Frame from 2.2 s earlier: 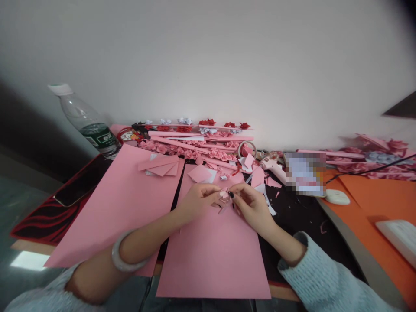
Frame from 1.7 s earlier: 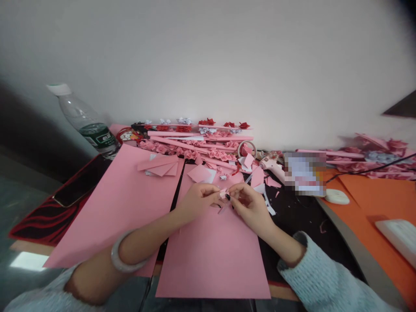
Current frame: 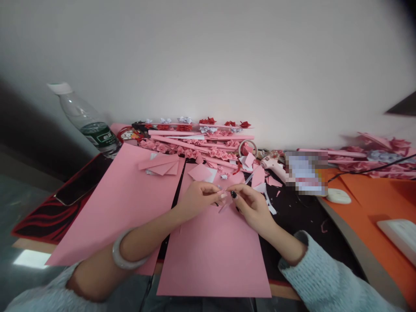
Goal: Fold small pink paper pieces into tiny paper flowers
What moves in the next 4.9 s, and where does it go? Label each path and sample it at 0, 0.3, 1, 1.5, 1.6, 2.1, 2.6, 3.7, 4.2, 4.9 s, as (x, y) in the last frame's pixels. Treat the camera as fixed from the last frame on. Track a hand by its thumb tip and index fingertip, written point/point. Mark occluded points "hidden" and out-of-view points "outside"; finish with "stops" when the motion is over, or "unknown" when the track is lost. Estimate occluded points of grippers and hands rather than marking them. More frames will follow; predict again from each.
small folded pink paper flower: (226, 195) (226, 195) (229, 197) (225, 205) (225, 206) (225, 193) (225, 196) (225, 196) (224, 196) (223, 201)
left hand: (227, 195)/(225, 199) (229, 196)/(226, 201) (229, 200)/(227, 203) (229, 208)/(226, 213) (229, 210)/(227, 214) (224, 193)/(225, 197) (225, 197)/(228, 198) (222, 198)/(224, 204) (224, 196)/(217, 190) (225, 205)/(215, 191)
right hand: (234, 194)/(227, 192) (233, 194)/(227, 196) (238, 194)/(226, 202) (228, 203)/(233, 213) (228, 203)/(233, 214) (234, 194)/(230, 193) (232, 195)/(230, 194) (228, 196)/(228, 198) (229, 196)/(229, 198) (227, 199)/(224, 200)

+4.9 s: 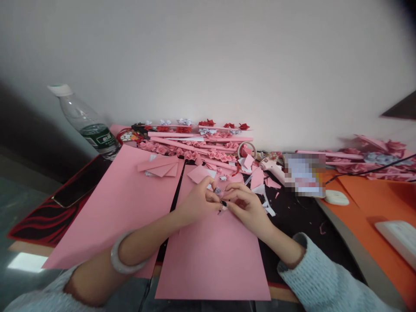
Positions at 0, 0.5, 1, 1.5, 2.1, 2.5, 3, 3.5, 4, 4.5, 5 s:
left hand: (224, 206)/(214, 192) (229, 204)/(215, 192) (228, 204)/(215, 192) (226, 215)/(218, 198) (223, 206)/(223, 200) (222, 201)/(223, 200) (223, 201)/(223, 201) (224, 197)/(225, 199) (223, 199)/(224, 200) (224, 203)/(222, 205) (220, 201)/(219, 206)
right hand: (226, 201)/(223, 201) (235, 196)/(229, 207) (237, 200)/(226, 207) (226, 205)/(234, 217) (228, 201)/(233, 209) (231, 198)/(230, 203) (231, 200)/(227, 203) (233, 197)/(229, 200) (232, 197)/(229, 201) (229, 199)/(232, 204) (233, 196)/(229, 199)

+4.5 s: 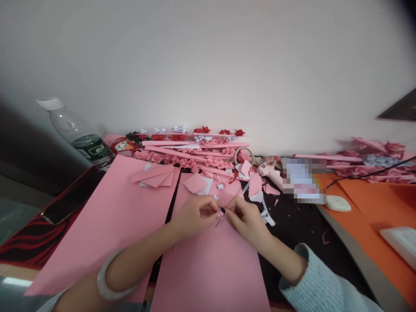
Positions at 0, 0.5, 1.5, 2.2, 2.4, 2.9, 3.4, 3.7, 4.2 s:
left hand: (220, 214)/(218, 217) (216, 212)/(216, 217) (213, 208)/(210, 213) (216, 211)/(216, 216) (218, 216)/(215, 222) (224, 220)/(217, 212) (224, 216)/(221, 217) (219, 211)/(217, 215) (221, 222)/(219, 223)
right hand: (226, 209)/(229, 215) (230, 206)/(226, 209) (287, 175)/(315, 171) (221, 213)/(222, 204) (227, 213)/(226, 215) (228, 213)/(231, 224) (230, 206)/(228, 209) (231, 205)/(238, 216) (229, 214)/(231, 223)

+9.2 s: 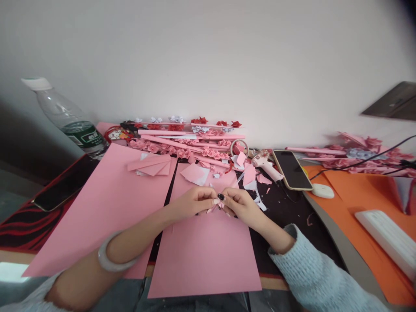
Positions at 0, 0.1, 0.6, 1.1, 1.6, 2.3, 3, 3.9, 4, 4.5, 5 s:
left hand: (218, 202)/(215, 208) (219, 203)/(216, 208) (221, 205)/(209, 207) (220, 203)/(208, 207) (219, 202)/(212, 208) (217, 198)/(206, 202) (216, 199)/(208, 203) (220, 200)/(212, 206) stops
right hand: (221, 196)/(225, 208) (220, 196)/(225, 208) (219, 197)/(223, 213) (222, 194)/(226, 209) (226, 198)/(211, 194) (225, 199)/(210, 191) (222, 199)/(212, 195) (222, 199)/(219, 208) (223, 199)/(218, 207) (222, 202)/(217, 207) (220, 201)/(227, 213)

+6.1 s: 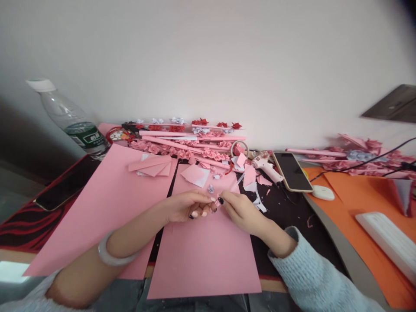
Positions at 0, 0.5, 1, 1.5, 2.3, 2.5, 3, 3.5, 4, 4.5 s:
small folded pink paper flower: (216, 203) (215, 202) (217, 202) (217, 201) (217, 197) (217, 195) (218, 194) (216, 198) stops
left hand: (216, 201)/(216, 209) (215, 198)/(214, 206) (218, 200)/(213, 209) (219, 200)/(212, 206) (214, 196)/(214, 200) (216, 196)/(215, 196) (216, 196)/(218, 192) (216, 199)/(218, 195) stops

